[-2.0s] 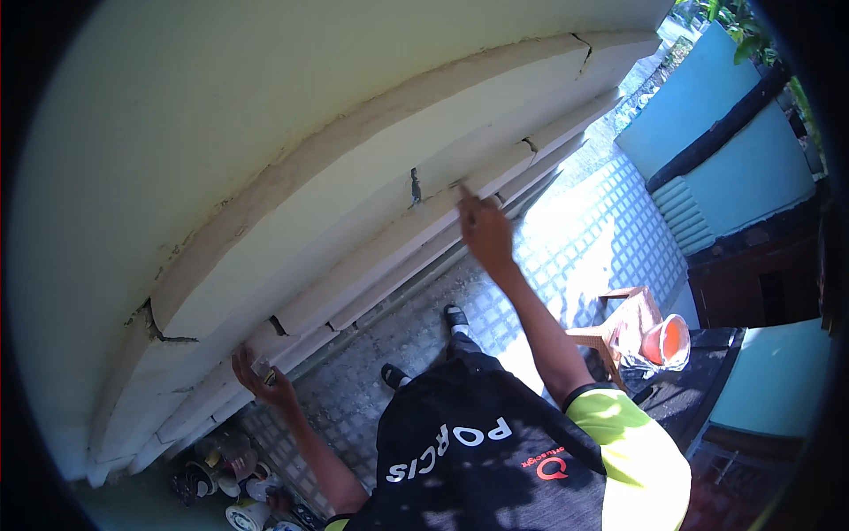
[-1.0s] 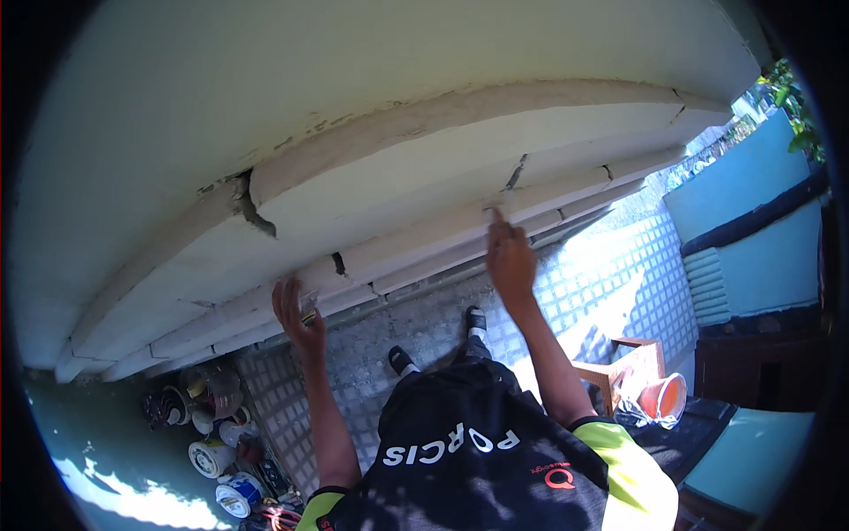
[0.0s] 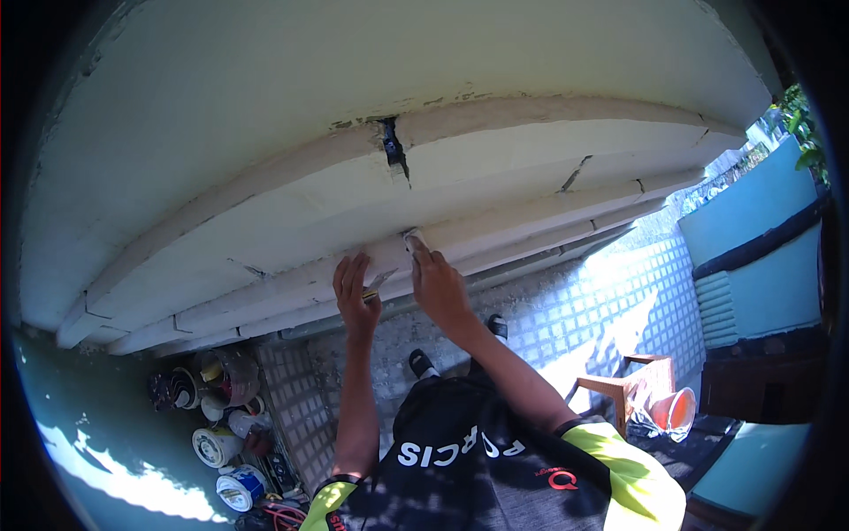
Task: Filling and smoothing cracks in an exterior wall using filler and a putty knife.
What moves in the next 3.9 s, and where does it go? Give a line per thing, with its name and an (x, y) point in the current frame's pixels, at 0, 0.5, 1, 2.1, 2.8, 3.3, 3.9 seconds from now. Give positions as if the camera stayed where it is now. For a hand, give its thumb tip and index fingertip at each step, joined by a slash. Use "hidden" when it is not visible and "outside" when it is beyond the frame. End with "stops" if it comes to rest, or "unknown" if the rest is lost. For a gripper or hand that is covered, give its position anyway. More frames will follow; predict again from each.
putty knife with black and yellow handle: (371, 291) (367, 292) (358, 295) (350, 296) (355, 297) (365, 292) (367, 293)
folded white and dark sandpaper strip: (413, 244) (418, 253) (500, 225) (633, 194) (526, 223) (507, 221) (421, 253)
left hand: (365, 289)/(365, 260) (363, 288)/(362, 260) (361, 286)/(354, 262) (350, 286)/(333, 264) (358, 287)/(347, 267) (366, 286)/(357, 261) (365, 288)/(362, 261)
right hand: (421, 265)/(421, 238) (429, 270)/(429, 243) (508, 243)/(509, 218) (624, 207)/(625, 193) (531, 235)/(533, 215) (512, 235)/(518, 211) (430, 269)/(430, 242)

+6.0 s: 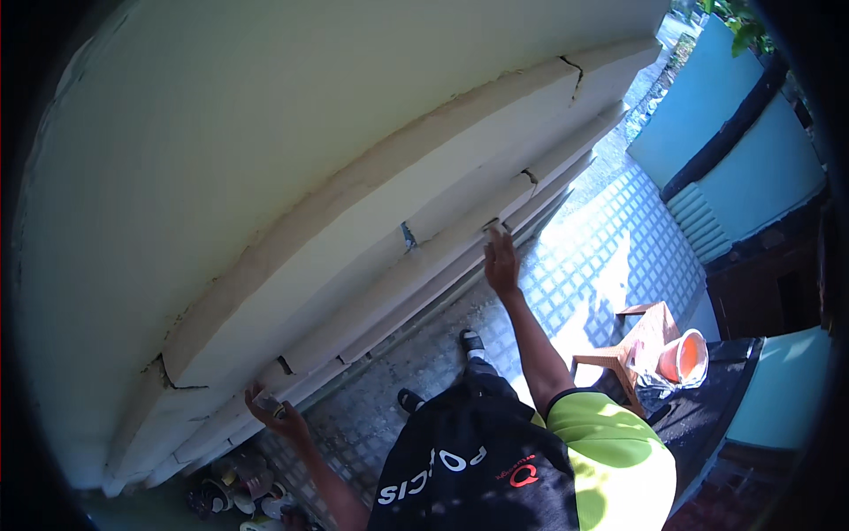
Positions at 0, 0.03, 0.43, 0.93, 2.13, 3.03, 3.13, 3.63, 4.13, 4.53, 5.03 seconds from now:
putty knife with black and yellow handle: (273, 408) (274, 408) (280, 407) (291, 400) (286, 401) (303, 470) (295, 474) (280, 396) (264, 395) (257, 403) (244, 410)
folded white and dark sandpaper strip: (494, 231) (503, 223) (473, 232) (441, 266) (415, 324) (279, 457) (276, 460) (291, 483) (299, 460) (307, 462) (309, 461)
left hand: (275, 405)/(245, 395) (276, 404)/(246, 394) (279, 401)/(261, 387) (295, 403)/(279, 379) (284, 418)/(254, 394) (322, 475)/(299, 447) (313, 476)/(289, 452) (309, 482)/(298, 473) (315, 456)/(304, 449) (323, 456)/(311, 449) (325, 454)/(314, 449)
right hand: (488, 246)/(495, 225) (497, 240)/(505, 220) (484, 237)/(477, 215) (455, 285)/(443, 260) (425, 337)/(399, 318) (335, 487)/(301, 466) (330, 476)/(300, 459) (295, 403)/(279, 388) (282, 400)/(263, 389) (271, 406)/(253, 397) (261, 410)/(244, 402)

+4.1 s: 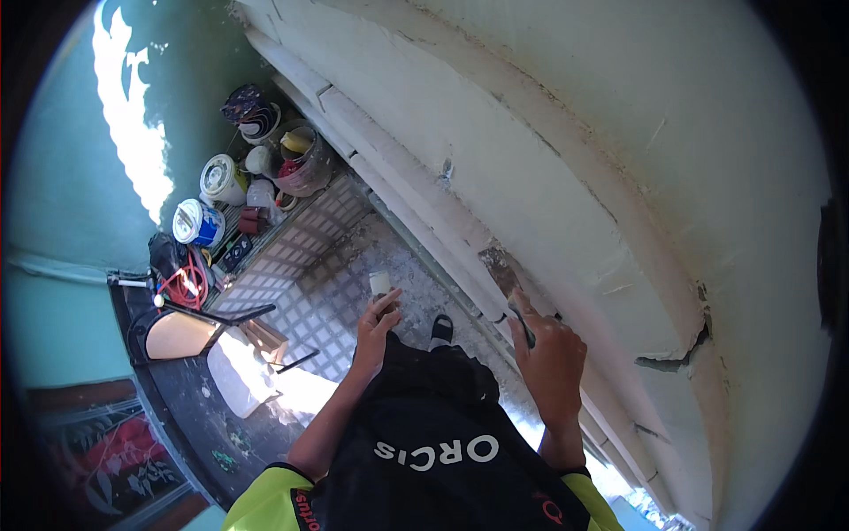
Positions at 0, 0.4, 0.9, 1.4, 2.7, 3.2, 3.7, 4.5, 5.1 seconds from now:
putty knife with black and yellow handle: (512, 295) (495, 278) (471, 245) (452, 217) (402, 156) (398, 163) (391, 175) (386, 155) (378, 150)
folded white and dark sandpaper strip: (381, 288) (381, 299) (380, 299) (381, 292) (292, 220) (300, 207) (304, 207) (305, 213) (298, 216)
left hand: (396, 315)/(397, 293) (398, 324)/(399, 303) (398, 323)/(398, 304) (399, 317)/(399, 295) (305, 234)/(279, 221) (311, 224)/(289, 204) (314, 225)/(297, 200) (313, 231)/(305, 209) (305, 235)/(298, 212)
right hand: (515, 326)/(521, 293) (498, 303)/(501, 271) (481, 278)/(482, 246) (455, 249)/(457, 219) (401, 184)/(412, 160) (392, 188)/(403, 162) (388, 193)/(401, 170) (379, 179)/(396, 158) (369, 173)/(387, 154)

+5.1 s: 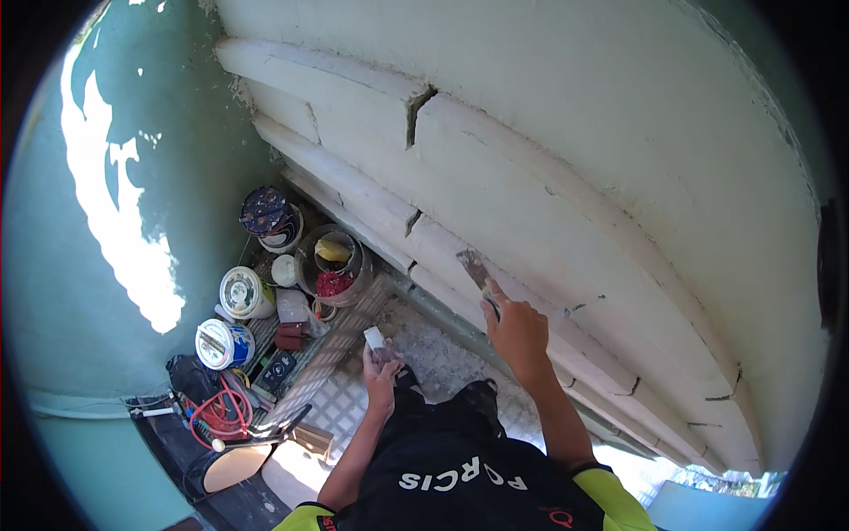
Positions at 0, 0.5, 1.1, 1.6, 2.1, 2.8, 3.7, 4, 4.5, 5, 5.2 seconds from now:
putty knife with black and yellow handle: (484, 283) (465, 281) (480, 330) (544, 390) (567, 391) (576, 414) (598, 432) (591, 437) (578, 451) (574, 470) (576, 476)
folded white and dark sandpaper strip: (377, 344) (366, 347) (445, 345) (514, 371) (530, 389) (539, 415) (562, 426) (559, 424) (551, 429) (554, 444) (555, 452)
left hand: (394, 363)/(372, 338) (382, 367)/(371, 343) (463, 359)/(450, 321) (526, 396)/(530, 368) (520, 393)/(514, 358) (552, 347)/(563, 332) (492, 318)/(505, 292) (471, 287)/(468, 259) (381, 232)/(381, 214) (465, 274)/(453, 247) (541, 335)/(534, 299)
right hand: (484, 309)/(490, 285) (469, 302)/(470, 274) (462, 359)/(474, 343) (503, 415)/(517, 395) (534, 419)/(551, 407) (553, 441)/(568, 425) (567, 456)/(585, 443) (556, 455)/(574, 448) (541, 459)/(558, 458) (540, 473)/(557, 475) (542, 480)/(558, 482)

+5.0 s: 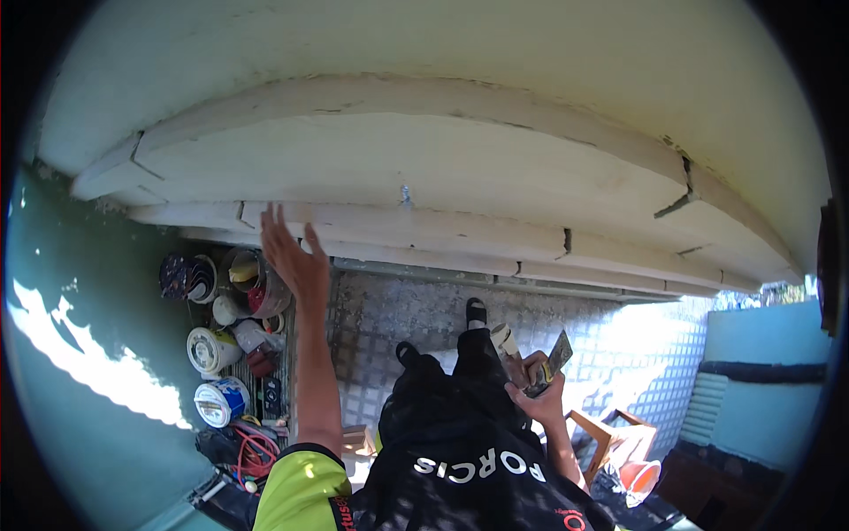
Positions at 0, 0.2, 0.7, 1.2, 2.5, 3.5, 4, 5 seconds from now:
putty knife with black and yellow handle: (548, 369) (557, 374) (599, 348) (602, 331) (519, 333) (414, 360) (359, 354) (373, 324)
folded white and dark sandpaper strip: (507, 349) (516, 357) (563, 351) (571, 346) (519, 309) (516, 250) (548, 241) (531, 242)
left hand: (301, 229)/(274, 214) (410, 241)/(375, 211) (545, 268)/(540, 241) (539, 273)/(533, 242) (523, 325)/(511, 304) (409, 354)/(390, 342) (366, 355)/(364, 338) (377, 314)/(381, 303)
right hand: (506, 389)/(530, 383) (515, 395)/(538, 389) (577, 376)/(591, 363) (589, 364)/(599, 347) (525, 331)/(507, 317) (512, 272)/(513, 242) (545, 259)/(548, 238) (519, 264)/(535, 238)

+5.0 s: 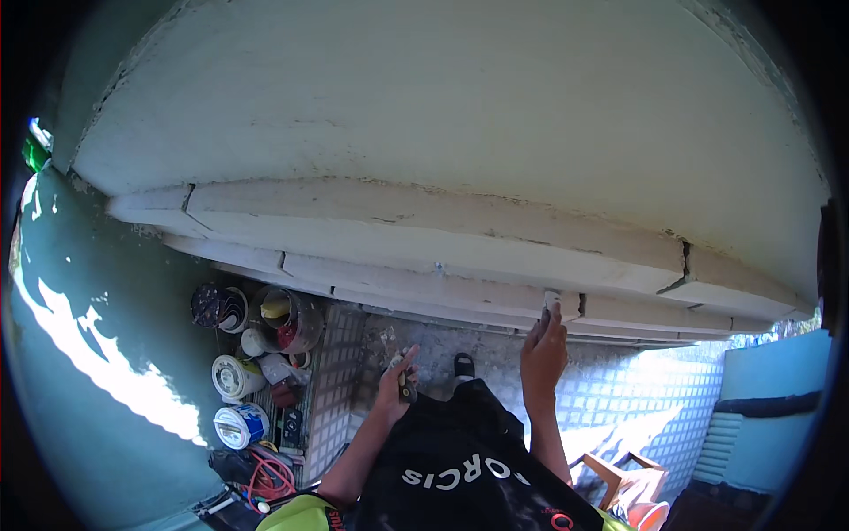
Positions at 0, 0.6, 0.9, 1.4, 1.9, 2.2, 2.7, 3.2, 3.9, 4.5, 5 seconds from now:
putty knife with black and yellow handle: (401, 370) (343, 365) (329, 363) (313, 367) (313, 364) (307, 375) (308, 367) (341, 356) (373, 356) (367, 350) (331, 356)
folded white and dark sandpaper strip: (550, 305) (476, 297) (381, 282) (397, 273) (280, 257) (351, 273) (375, 278) (433, 289) (442, 292) (423, 290) (380, 274)
left hand: (406, 362)/(410, 351) (349, 362)/(351, 354) (335, 366)/(339, 355) (318, 372)/(323, 359) (319, 370)/(324, 356) (312, 376)/(316, 367) (315, 366)/(320, 357) (352, 357)/(359, 347) (386, 359)/(389, 351) (379, 354)/(381, 345) (342, 356)/(343, 348)
right hand: (539, 324)/(555, 301) (462, 309)/(480, 288) (378, 295)/(391, 272) (376, 282)/(393, 263) (288, 281)/(281, 252) (349, 295)/(350, 269) (379, 300)/(379, 274) (433, 312)/(443, 284) (443, 316)/(448, 287) (421, 314)/(427, 284) (373, 296)/(387, 270)

